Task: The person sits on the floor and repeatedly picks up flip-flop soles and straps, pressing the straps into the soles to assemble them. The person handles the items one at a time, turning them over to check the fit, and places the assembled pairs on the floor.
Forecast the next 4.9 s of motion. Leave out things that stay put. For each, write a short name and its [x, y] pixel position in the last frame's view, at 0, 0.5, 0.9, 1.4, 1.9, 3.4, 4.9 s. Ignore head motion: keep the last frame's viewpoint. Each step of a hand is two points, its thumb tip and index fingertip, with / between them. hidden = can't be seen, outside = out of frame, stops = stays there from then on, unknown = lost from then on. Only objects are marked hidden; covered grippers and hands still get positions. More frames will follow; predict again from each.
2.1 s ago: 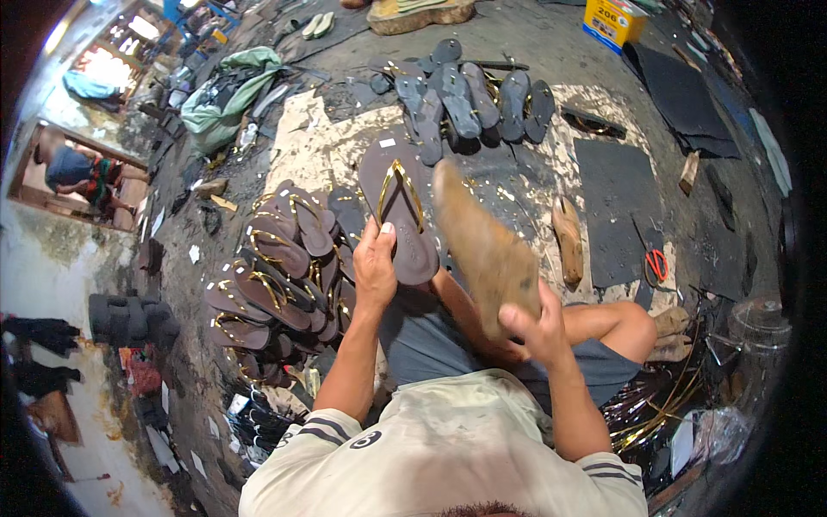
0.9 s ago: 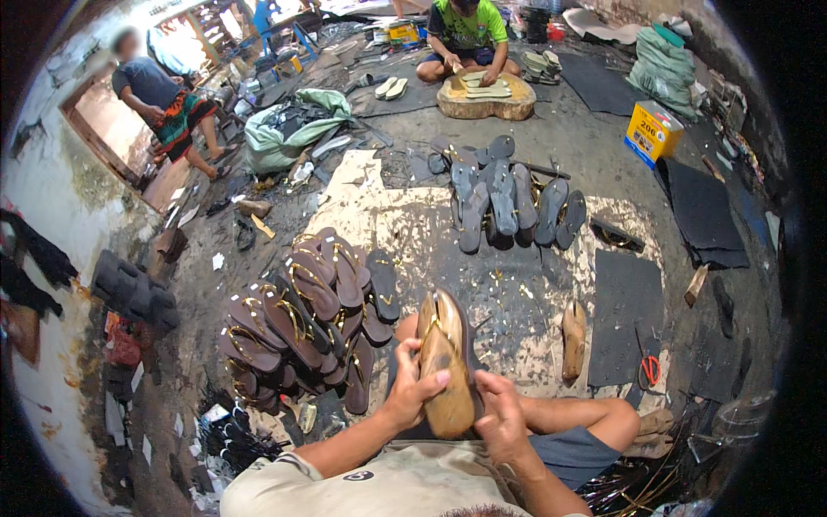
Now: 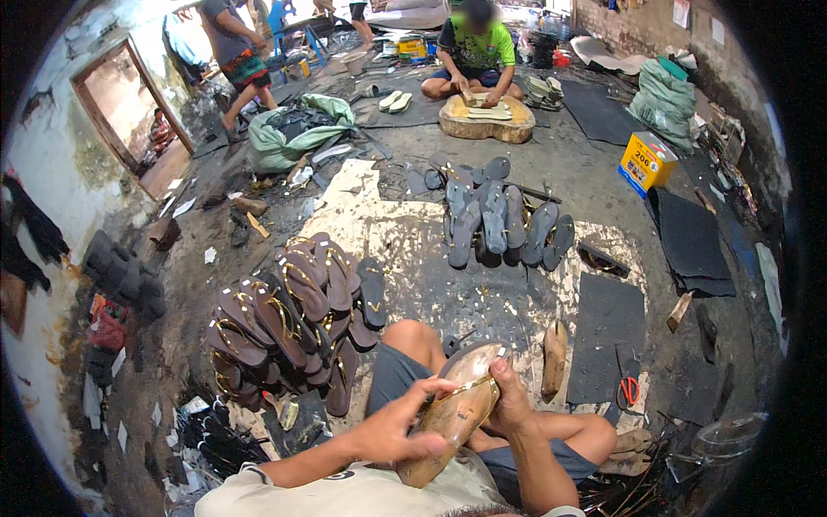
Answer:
wooden shoe last: [450, 416] [454, 416] [447, 418] [455, 404] hidden [508, 314] [504, 325]
brown flip-flop with gold straps: [452, 394] [423, 401] [416, 401] [466, 401] [491, 323] [285, 316] hidden
left hand: [447, 449]/[449, 386] [404, 413]/[435, 420] [383, 431]/[403, 435] [436, 425]/[429, 378] [449, 339]/[456, 304] [293, 323]/[276, 303] [392, 335]/[400, 319]
right hand: [501, 359]/[469, 362] [484, 356]/[453, 358] [477, 362]/[446, 364] [503, 363]/[475, 341] [489, 393]/[490, 352] [507, 322]/[516, 314] [615, 300]/[621, 295]

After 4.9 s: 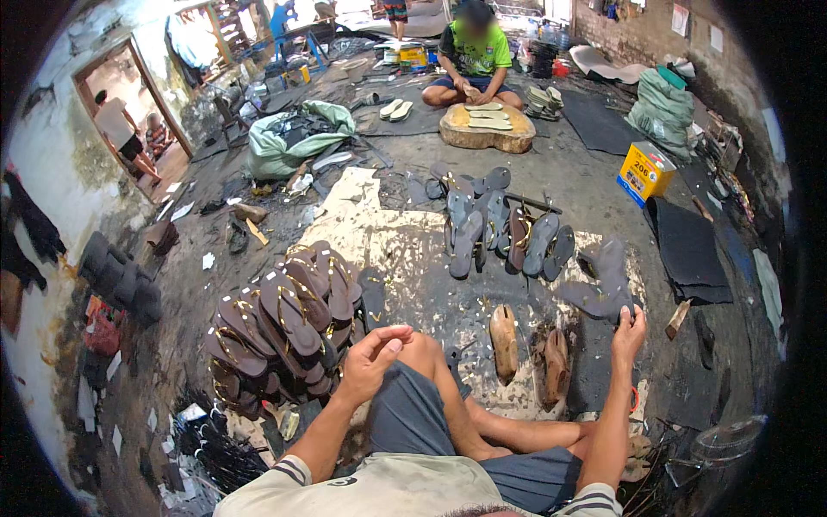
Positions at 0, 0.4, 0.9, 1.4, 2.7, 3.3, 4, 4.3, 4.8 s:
wooden shoe last: [556, 364] [556, 364] [556, 364] [556, 364] [444, 351] [440, 344] [431, 395] [418, 422] [441, 420]
brown flip-flop with gold straps: [610, 271] [454, 334] [450, 424] [449, 392] [414, 294] [419, 332] [454, 389] [446, 415] [460, 404]
brown flip-flop with gold straps: [588, 300] [522, 276] stops
left hand: [398, 346]/[405, 330] [449, 327]/[436, 291] [449, 407]/[446, 395] [445, 417]/[435, 358] [412, 346]/[401, 306] [368, 260]/[403, 241] [432, 406]/[411, 368] [407, 427]/[398, 388] [446, 446]/[424, 386]
right hand: [614, 310]/[620, 305] [483, 392]/[486, 378] [462, 405]/[463, 391] [495, 357]/[475, 368] [440, 401]/[468, 366] [437, 399]/[474, 368] [483, 379]/[472, 361] [454, 434]/[437, 445] [487, 385]/[453, 394]

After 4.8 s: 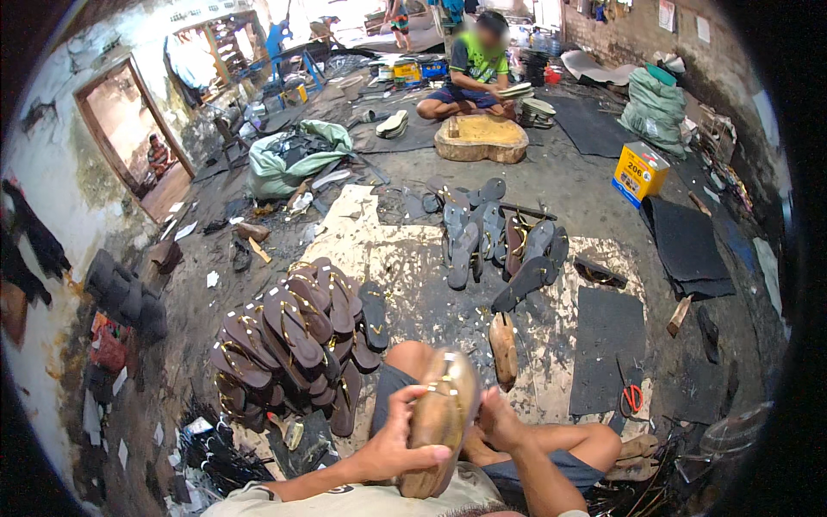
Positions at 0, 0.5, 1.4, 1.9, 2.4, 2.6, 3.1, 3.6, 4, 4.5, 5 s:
wooden shoe last: [438, 424] [441, 435] [421, 385] [430, 363] [438, 344] [417, 360] [548, 358] stops
brown flip-flop with gold straps: [455, 407] [424, 420] [450, 367] [465, 344] [401, 337] [358, 324] [228, 351] [242, 339] stops
brown flip-flop with gold straps: [523, 284] [523, 284] [523, 284] [523, 284] [523, 284] [523, 284] [523, 284] [508, 270] [445, 379] [437, 436] [434, 380]
left hand: [442, 449]/[421, 392] [410, 430]/[440, 435] [402, 389]/[420, 326] [460, 390]/[459, 354] [394, 360]/[406, 315] [329, 322]/[368, 316] [219, 337]/[208, 329] [337, 334]/[335, 314] [446, 362]/[452, 340] [444, 408]/[448, 376] [436, 399]/[434, 371]
right hand: [485, 390]/[452, 400] [482, 373]/[447, 377] [475, 415]/[429, 403] [481, 392]/[483, 362] [431, 407]/[473, 354] [422, 400]/[434, 375] [536, 345]/[552, 335] [492, 295]/[522, 288] [462, 392]/[482, 359] [461, 415]/[462, 399] [510, 351]/[524, 344]

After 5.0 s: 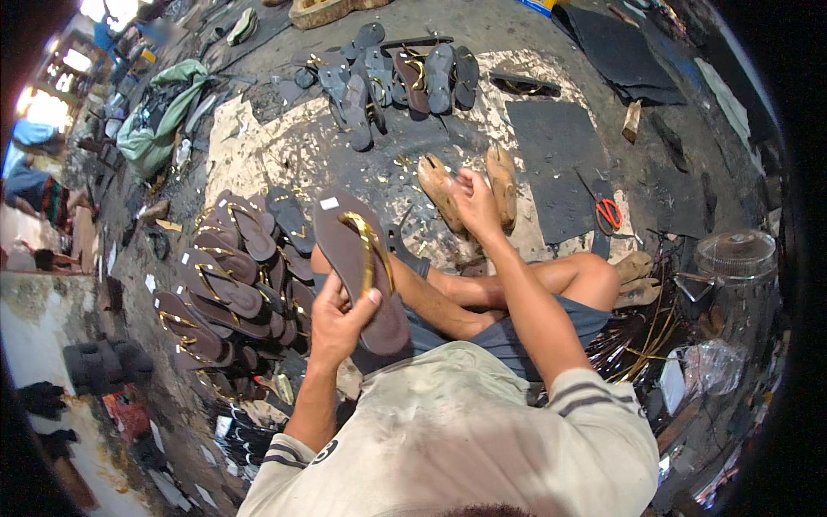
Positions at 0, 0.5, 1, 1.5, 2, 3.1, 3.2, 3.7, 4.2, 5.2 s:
wooden shoe last: [501, 187] [479, 179] [355, 226] [329, 241] [364, 288] [394, 324] [396, 325] [397, 329] [386, 328] hidden
brown flip-flop with gold straps: [362, 271] [316, 236] [304, 204] [289, 246] [375, 277] [381, 302] [371, 303] [369, 323] [388, 312] [378, 231]
left hand: [373, 294]/[357, 262] [309, 253]/[311, 236] [336, 261]/[316, 226] [213, 208]/[233, 164] [384, 317]/[331, 272] [409, 374]/[364, 294] [364, 344]/[361, 299] [357, 356]/[395, 349] [374, 353]/[329, 288] [386, 289]/[356, 245]
right hand: [440, 194]/[455, 180] [476, 190]/[485, 180] [374, 285]/[386, 238] [358, 302]/[373, 250] [360, 278]/[346, 248] [402, 247]/[383, 270] [405, 249]/[381, 264] [397, 257]/[368, 270] [363, 256]/[368, 257] [399, 282]/[402, 241]

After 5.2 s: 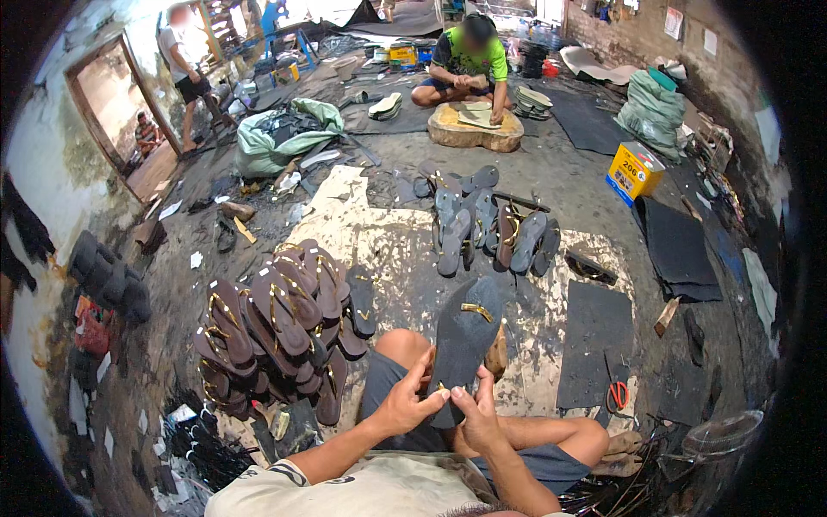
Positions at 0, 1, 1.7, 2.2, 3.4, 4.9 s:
wooden shoe last: hidden [445, 375] [542, 343] [542, 343] [542, 343] [451, 344]
brown flip-flop with gold straps: [461, 346] [276, 310] [216, 327] stops
brown flip-flop with gold straps: [454, 242] [454, 242] [454, 242] [495, 254] [434, 423] [433, 301]
dark-soled flip-flop with gold straps: hidden hidden hidden [465, 238] [489, 276] [489, 276]
left hand: [445, 391]/[435, 348] [250, 306]/[262, 308] [328, 373]/[323, 359] [352, 341]/[355, 332] [435, 396]/[434, 368] [420, 354]/[422, 326]
right hand: [460, 389]/[469, 363] [462, 393]/[462, 377] [460, 274]/[469, 276] [507, 288]/[506, 287] [450, 412]/[448, 387] [447, 389]/[473, 359]

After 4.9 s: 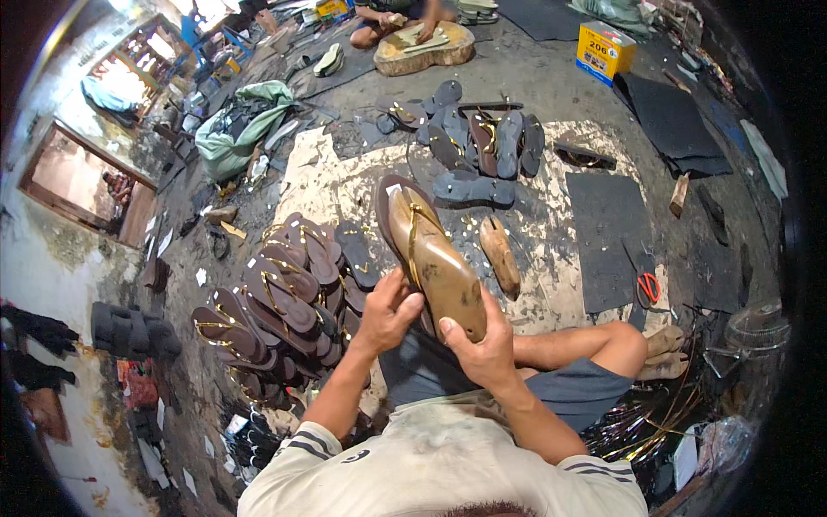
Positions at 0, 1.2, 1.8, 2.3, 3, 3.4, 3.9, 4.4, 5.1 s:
wooden shoe last: [442, 271] [428, 352] [424, 351] [451, 356] [427, 362] [428, 303] [424, 281] [419, 261] [562, 251]
brown flip-flop with gold straps: [403, 233] [451, 340] [458, 347] [418, 346] [426, 365] [433, 280] [439, 252] [341, 275] [245, 300]
left hand: [413, 291]/[409, 261] [404, 370]/[396, 323] [417, 378]/[395, 323] [415, 360]/[453, 361] [422, 385]/[390, 307] [390, 298]/[417, 234] [450, 311]/[437, 264] [370, 294]/[380, 236] [242, 302]/[223, 291]
right hand: [448, 323]/[469, 282] [480, 336]/[469, 338] [485, 333]/[467, 352] [478, 282]/[444, 296] [444, 283]/[433, 269] [493, 330]/[420, 316] [460, 304]/[477, 262] [439, 331]/[476, 260] [552, 231]/[562, 218]

